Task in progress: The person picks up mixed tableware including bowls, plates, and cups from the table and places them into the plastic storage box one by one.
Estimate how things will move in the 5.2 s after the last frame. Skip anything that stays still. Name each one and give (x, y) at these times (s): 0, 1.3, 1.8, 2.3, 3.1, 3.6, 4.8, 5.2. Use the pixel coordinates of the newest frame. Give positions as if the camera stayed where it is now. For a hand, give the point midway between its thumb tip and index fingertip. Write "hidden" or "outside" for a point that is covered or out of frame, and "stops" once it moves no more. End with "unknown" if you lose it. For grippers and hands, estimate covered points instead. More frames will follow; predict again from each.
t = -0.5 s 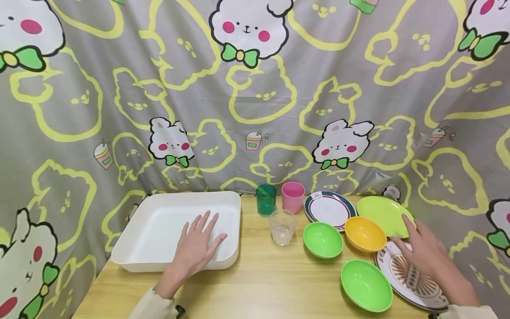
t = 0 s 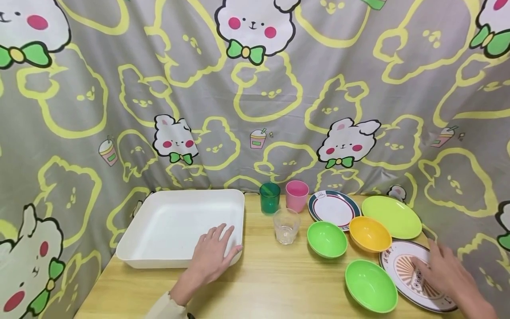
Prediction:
white plate with orange sunburst pattern: (417, 276) (416, 275) hidden hidden (421, 229) (393, 215) (340, 199) (326, 199)
right hand: (425, 250) (435, 263) unknown

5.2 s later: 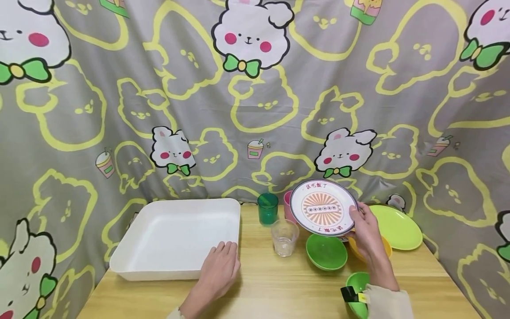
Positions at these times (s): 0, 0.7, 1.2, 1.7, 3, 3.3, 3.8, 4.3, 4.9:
white plate with orange sunburst pattern: (323, 209) (302, 210) (296, 215) (287, 215) (279, 218) (275, 219) (272, 217) (259, 215) (222, 214)
left hand: (234, 259) (235, 257) (235, 258) (236, 251) (252, 213) (250, 215) (246, 213) (232, 211) (196, 208)
right hand: (355, 205) (332, 204) (323, 208) (315, 208) (306, 211) (304, 211) (301, 208) (304, 208) (324, 211)

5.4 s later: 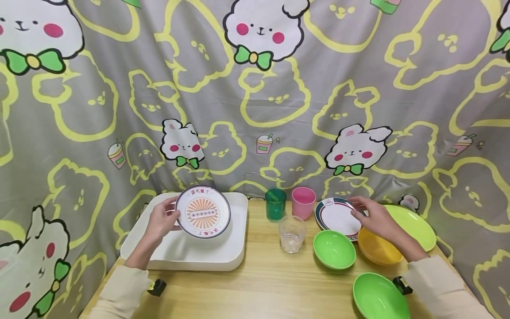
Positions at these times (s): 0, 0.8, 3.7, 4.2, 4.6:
white plate with orange sunburst pattern: (202, 213) (182, 223) (181, 228) stops
lime green plate: (406, 227) (406, 227) (414, 221) (422, 216) (422, 210)
left hand: (177, 206) (156, 216) (163, 215) (170, 209) (175, 205)
right hand: (352, 208) (387, 211) (449, 216) (463, 209) (466, 211)

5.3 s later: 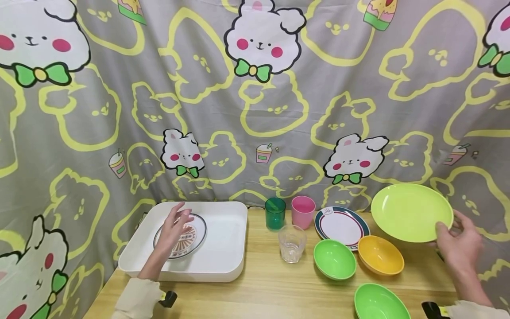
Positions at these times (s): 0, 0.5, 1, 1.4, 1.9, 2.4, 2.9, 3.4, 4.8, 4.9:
lime green plate: (412, 213) (400, 209) (388, 206) (378, 204) (365, 204) (351, 204) (345, 205) (330, 210) (300, 224) (300, 224)
left hand: (183, 207) (192, 203) (200, 199) (210, 196) (225, 197) (233, 194) (241, 198) (253, 201) (275, 216) (274, 217)
right hand: (453, 219) (438, 217) (423, 213) (412, 211) (397, 211) (381, 210) (375, 210) (361, 211) (327, 217) (326, 218)

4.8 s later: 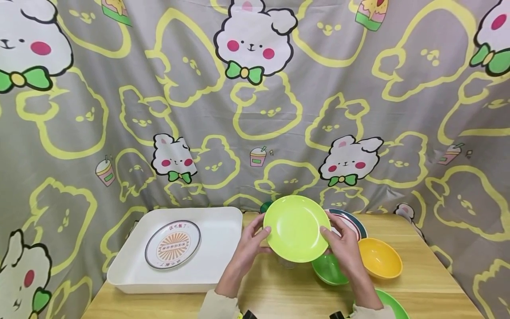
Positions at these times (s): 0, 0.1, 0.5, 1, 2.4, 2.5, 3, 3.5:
lime green plate: (296, 229) (296, 229) (293, 230) (288, 229) (200, 221) (196, 222) (179, 226) (171, 232)
left hand: (270, 221) (269, 222) (268, 225) (263, 223) (173, 218) (169, 218) (152, 222) (144, 231)
right hand: (323, 221) (323, 221) (320, 223) (315, 224) (332, 209) (335, 210) (348, 215) (357, 224)

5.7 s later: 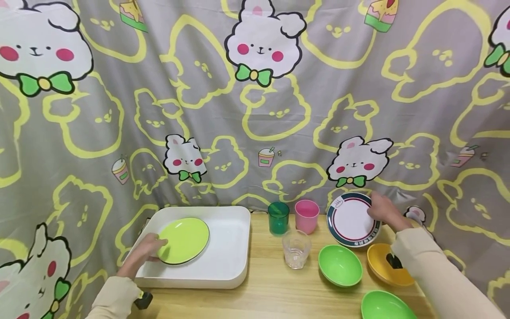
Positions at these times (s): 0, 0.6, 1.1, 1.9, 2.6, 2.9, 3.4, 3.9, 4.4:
white plate with dark teal rim: (354, 220) (362, 217) (367, 216) (374, 213) (349, 214) (340, 214) (329, 215) (319, 216) (310, 220)
left hand: (160, 243) (159, 248) (158, 248) (179, 214) (208, 208) (222, 205) (237, 203) (255, 206) (268, 212)
right hand: (376, 206) (382, 201) (392, 200) (413, 209) (386, 216) (375, 216) (363, 215) (354, 216) (342, 218)

